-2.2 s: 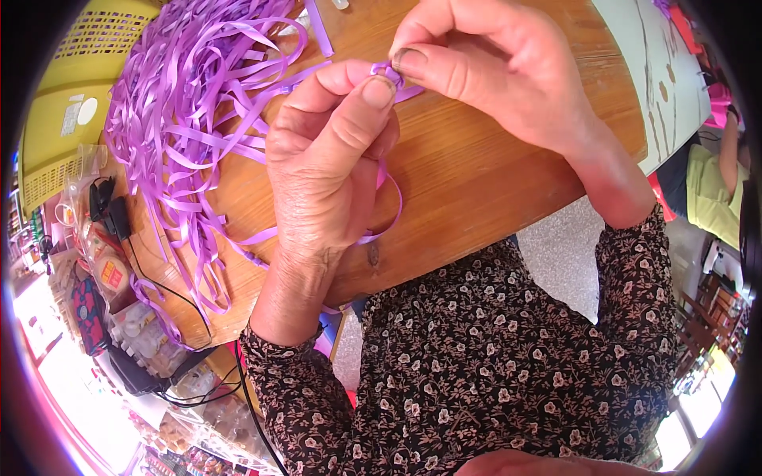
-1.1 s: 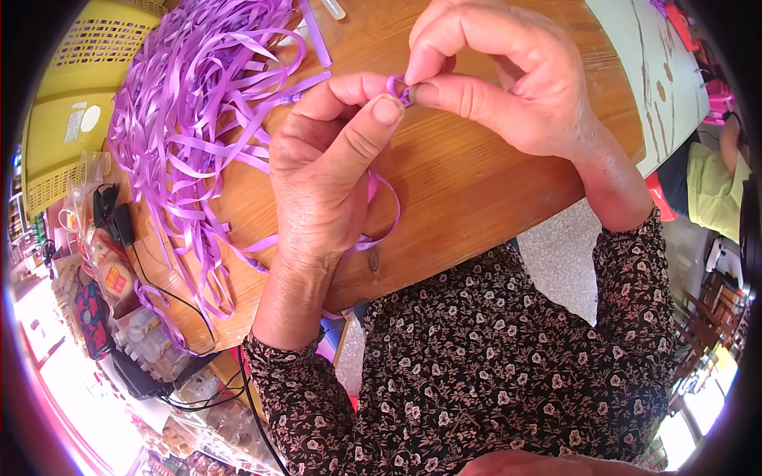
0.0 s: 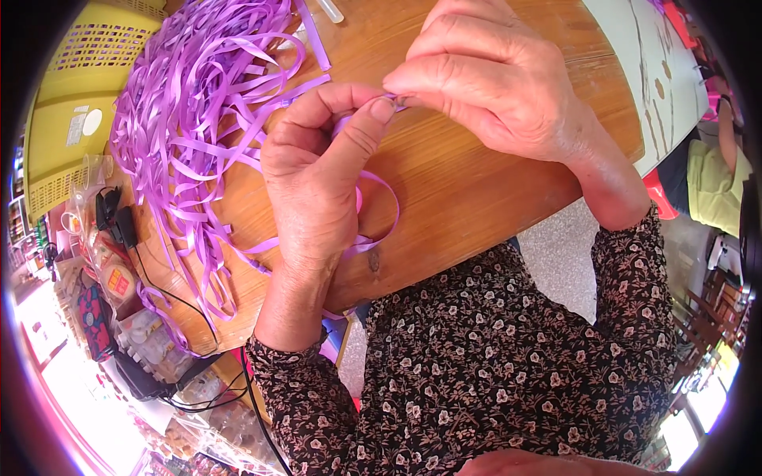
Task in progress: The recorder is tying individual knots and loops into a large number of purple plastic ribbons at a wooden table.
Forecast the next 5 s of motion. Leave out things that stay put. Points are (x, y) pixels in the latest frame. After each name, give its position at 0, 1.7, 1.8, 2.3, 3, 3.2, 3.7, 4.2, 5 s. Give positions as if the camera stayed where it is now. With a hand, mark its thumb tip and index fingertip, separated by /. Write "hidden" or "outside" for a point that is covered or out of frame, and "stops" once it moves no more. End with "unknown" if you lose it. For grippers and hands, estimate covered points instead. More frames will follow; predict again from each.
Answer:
purple ribbon with clasp: (394, 102) (337, 36) (338, 31) (318, 33) (342, 102) (352, 89) (348, 29) (280, 52) (318, 165)
left hand: (383, 108)/(377, 95) (288, 100)/(284, 85) (280, 103)/(276, 86) (254, 112)/(247, 87) (337, 113)/(340, 84) (314, 113)/(313, 94) (144, 227)/(143, 221) (123, 234)/(121, 221) (262, 171)/(256, 130)

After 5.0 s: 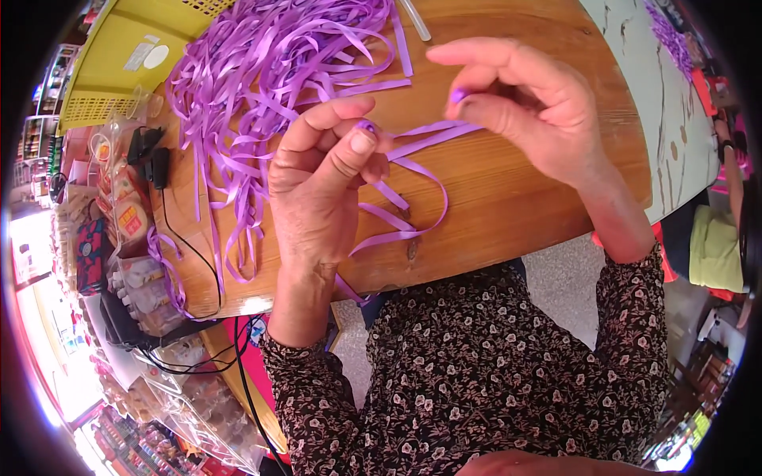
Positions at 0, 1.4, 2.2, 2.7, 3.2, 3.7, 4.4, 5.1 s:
purple ribbon with clasp: (411, 140) (415, 129) (418, 126) (429, 124) (418, 116) (429, 147) (442, 128) (445, 145)
left hand: (360, 133)/(360, 99) (388, 141)/(385, 126) (394, 141)/(393, 125) (435, 144)/(426, 96) (409, 129)/(402, 94) (338, 127)/(355, 95) (408, 144)/(413, 120) (427, 149)/(435, 147)
right hand: (466, 104)/(441, 55) (441, 133)/(427, 109) (441, 122)/(423, 105) (449, 119)/(442, 99) (451, 131)/(435, 107) (538, 69)/(525, 51) (481, 136)/(468, 103) (463, 153)/(455, 128)

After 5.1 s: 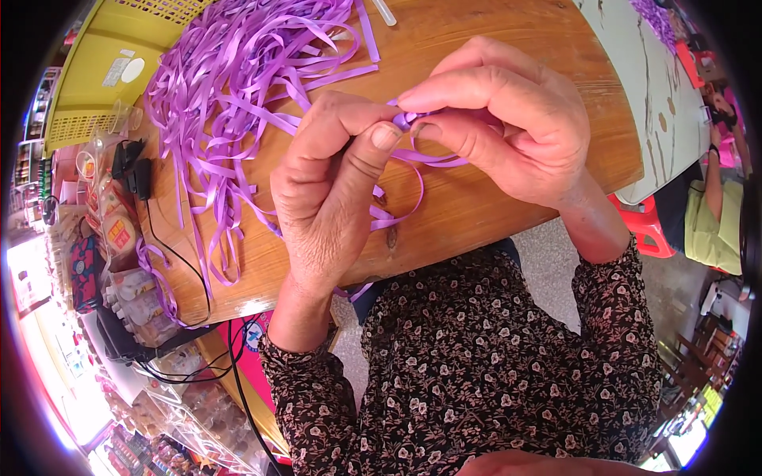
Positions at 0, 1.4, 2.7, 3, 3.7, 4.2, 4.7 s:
purple ribbon with clasp: (406, 120) (417, 113) (419, 114) (417, 120) (414, 126) (424, 142) (424, 147)
left hand: (389, 128)/(398, 125) (391, 126)/(392, 110) (400, 138)/(398, 122) (404, 142)/(400, 121) (402, 141)/(398, 125) (413, 151)/(409, 137) (416, 153)/(412, 140)
right hand: (427, 127)/(411, 99) (421, 129)/(403, 103) (453, 112)/(445, 88) (444, 124)/(435, 103) (440, 133)/(430, 114) (455, 138)/(439, 123) (440, 157)/(438, 139)

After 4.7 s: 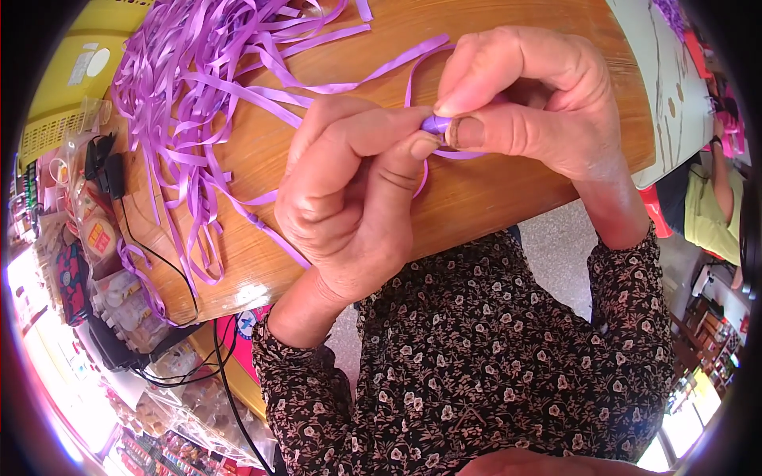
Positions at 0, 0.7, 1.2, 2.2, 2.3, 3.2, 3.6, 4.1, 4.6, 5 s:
purple ribbon with clasp: (436, 125) (419, 101) (432, 114) (450, 169) (445, 155) (431, 113) (443, 146) (454, 119) (460, 94) (467, 96)
left hand: (424, 132)/(420, 116) (410, 120)/(393, 93) (421, 137)/(411, 106) (442, 183)/(430, 155) (441, 161)/(435, 139) (414, 126)/(406, 110) (435, 154)/(432, 135) (434, 128)/(427, 114) (412, 114)/(414, 105) (406, 101)/(421, 100)
right hand: (457, 138)/(457, 116) (455, 119)/(440, 64) (451, 132)/(447, 87) (453, 169)/(466, 180) (444, 141)/(450, 171) (445, 126)/(440, 92) (450, 138)/(453, 158) (459, 95)/(447, 158) (465, 129)/(435, 77) (454, 124)/(440, 86)

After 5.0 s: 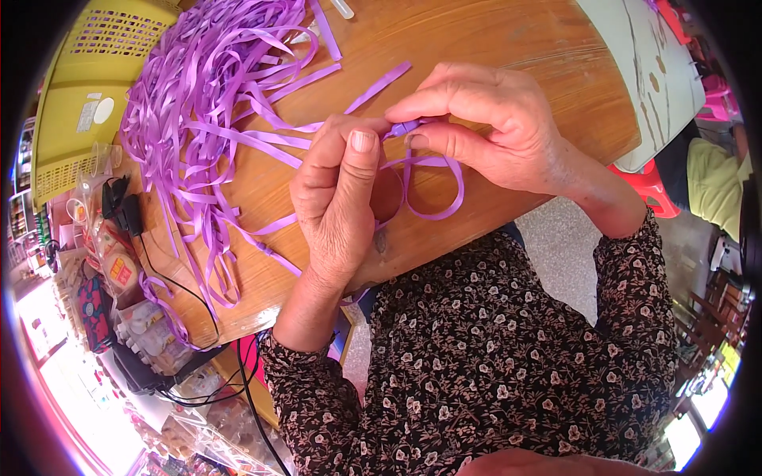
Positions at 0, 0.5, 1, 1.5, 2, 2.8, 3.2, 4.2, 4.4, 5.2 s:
purple ribbon with clasp: (402, 129) (402, 142) (411, 165) (548, 52) (643, 30) (619, 35) hidden hidden hidden hidden
purple ribbon with clasp: (360, 102) (360, 102) (360, 102) (360, 102) (360, 102) (315, 114) (399, 19) (449, 44) (444, 69) (418, 85)
left hand: (372, 133)/(388, 129) (396, 151)/(392, 138) (408, 165)/(403, 153) (362, 150)/(320, 92) (325, 124)/(314, 97) (185, 208)/(164, 183) (339, 94)/(322, 61) (367, 68)/(365, 55) (399, 71)/(398, 26) (401, 84)/(406, 83)
right hand: (419, 146)/(397, 116) (422, 143)/(407, 116) (421, 161)/(430, 153) (507, 71)/(487, 54) unknown

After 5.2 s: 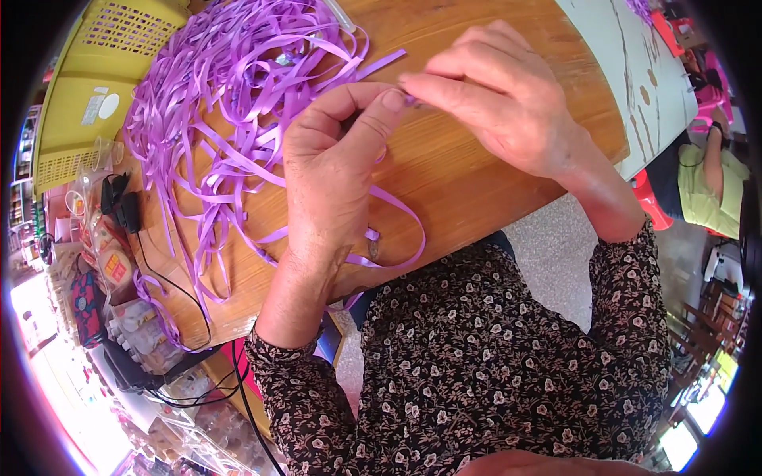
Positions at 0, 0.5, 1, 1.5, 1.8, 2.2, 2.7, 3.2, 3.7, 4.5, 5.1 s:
purple ribbon with clasp: (410, 99) (420, 120) (382, 75) (381, 90) (387, 91) (394, 103) (385, 107) (382, 106) (380, 105) (390, 88) (380, 93)
left hand: (394, 97)/(399, 97) (403, 103)/(404, 97) (386, 103)/(385, 85) (395, 106)/(391, 99) (390, 99)/(390, 96) (398, 110)/(401, 103) (390, 111)/(391, 99) (374, 111)/(378, 102) (384, 105)/(387, 96) (373, 96)/(383, 88) (372, 103)/(381, 94)
right hand: (442, 107)/(417, 82) (453, 136)/(436, 125) (416, 94)/(388, 77) (411, 101)/(397, 84) (409, 105)/(404, 82) (416, 116)/(392, 89) (414, 112)/(390, 91) (435, 128)/(397, 88) (411, 99)/(404, 89) (414, 85)/(403, 75) (420, 94)/(408, 84)

